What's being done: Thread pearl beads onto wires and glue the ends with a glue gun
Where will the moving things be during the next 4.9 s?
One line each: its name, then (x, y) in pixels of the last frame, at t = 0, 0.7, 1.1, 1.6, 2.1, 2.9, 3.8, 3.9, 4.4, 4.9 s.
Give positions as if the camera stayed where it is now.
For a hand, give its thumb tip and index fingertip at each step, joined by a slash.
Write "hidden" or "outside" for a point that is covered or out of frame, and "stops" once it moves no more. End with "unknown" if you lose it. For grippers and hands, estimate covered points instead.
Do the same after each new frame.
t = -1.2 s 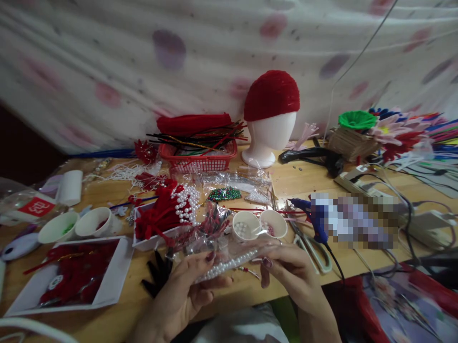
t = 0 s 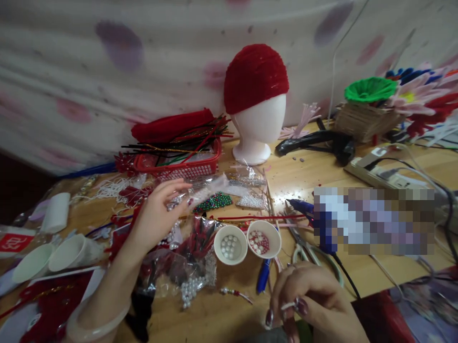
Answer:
clear bag of white pearl beads: (208, 191) (225, 190) (210, 192) stops
thin white beading wire: (288, 306) (302, 288) (291, 296) (239, 321) (226, 338) (229, 317) (230, 315) (231, 311) outside (197, 293)
left hand: (188, 200)/(191, 190) (214, 190)/(218, 191) (165, 273)/(178, 270) (140, 292)/(156, 277) (184, 214)/(200, 209) unknown
right hand: (295, 304)/(286, 316) (315, 301)/(300, 307) (299, 310)/(288, 314) (242, 329)/(243, 332) outside (235, 331)/(229, 328) (238, 328)/(230, 323) (239, 326)/(232, 324) outside (199, 309)/(194, 316)

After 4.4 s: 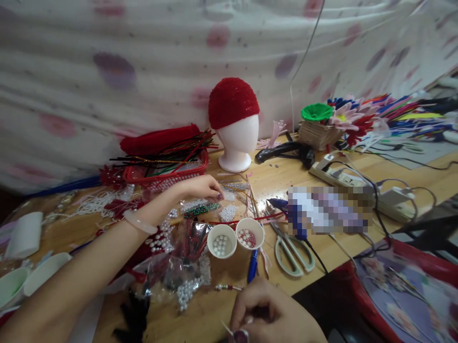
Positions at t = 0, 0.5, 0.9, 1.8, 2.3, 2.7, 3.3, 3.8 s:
thin white beading wire: (228, 329) (198, 277) (164, 286) (169, 277) (171, 280) (171, 282) (170, 288) (179, 293)
left hand: (225, 200)/(224, 199) (163, 228)/(167, 263) (153, 276)/(164, 270) (161, 272)/(167, 265) (165, 275)/(170, 269) (167, 276)/(170, 278) (162, 280)/(169, 286) (171, 287)/(177, 293)
right hand: (229, 340)/(228, 341) (201, 287)/(196, 297) (169, 296)/(160, 305) (173, 288)/(160, 296) (175, 290)/(157, 293) (181, 293)/(159, 291) (176, 301)/(152, 299) (178, 295)/(175, 308)

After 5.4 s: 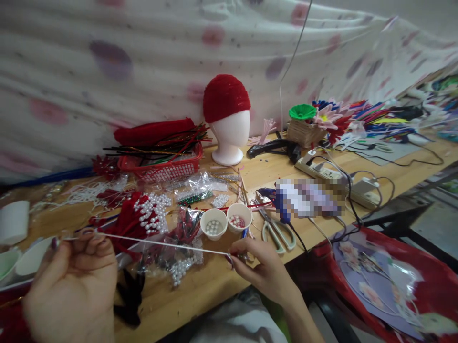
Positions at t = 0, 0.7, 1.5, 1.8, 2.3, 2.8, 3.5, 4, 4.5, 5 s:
thin white beading wire: (161, 244) (164, 246) (170, 247) (176, 243) (202, 272) (185, 278) (176, 277) (173, 273) (174, 270) (163, 264)
right hand: (231, 255)/(228, 260) (233, 258)/(230, 263) (237, 257)/(232, 263) (243, 251)/(237, 254) (202, 285)/(202, 274) (184, 278)/(180, 286) (184, 276)/(173, 284) (183, 273)/(171, 282) (182, 270)/(173, 275) (162, 268)/(163, 282)

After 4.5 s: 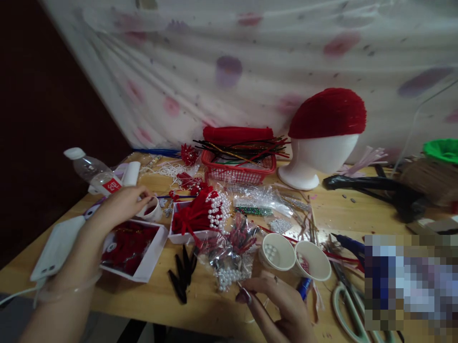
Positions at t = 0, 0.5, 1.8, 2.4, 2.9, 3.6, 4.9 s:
thin white beading wire: (240, 287) (235, 276) (241, 279) (243, 286) (245, 280) (261, 286) (276, 293)
right hand: (247, 292)/(240, 293) (235, 281)/(232, 296) (244, 277)/(247, 299) (244, 288)/(244, 310) (246, 286)/(246, 302) (264, 295)/(266, 318) (293, 301)/(284, 327)

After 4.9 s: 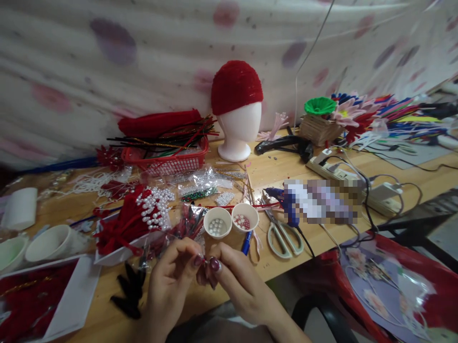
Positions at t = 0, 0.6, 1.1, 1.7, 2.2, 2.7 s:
left hand: (199, 252)/(195, 261) (200, 255)/(197, 263) (199, 254)/(197, 267) (204, 252)/(204, 266) (204, 244)/(204, 258) (193, 248)/(198, 257)
right hand: (212, 261)/(213, 284) (210, 263)/(213, 283) (206, 267)/(205, 268) (210, 258)/(207, 264) (208, 256)/(206, 262) (203, 260)/(200, 265)

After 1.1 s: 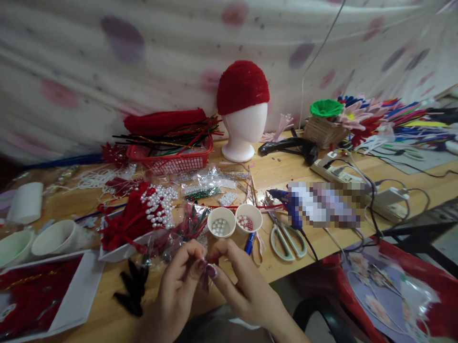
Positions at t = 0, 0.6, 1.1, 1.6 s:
thin white beading wire: (206, 264) (211, 257) (208, 254) (202, 257)
left hand: (203, 254)/(201, 267) (209, 252)/(208, 266) (209, 244)/(208, 258) (197, 247)/(202, 257)
right hand: (211, 267)/(209, 268) (214, 257)/(211, 264) (212, 255)/(210, 261) (207, 259)/(204, 265)

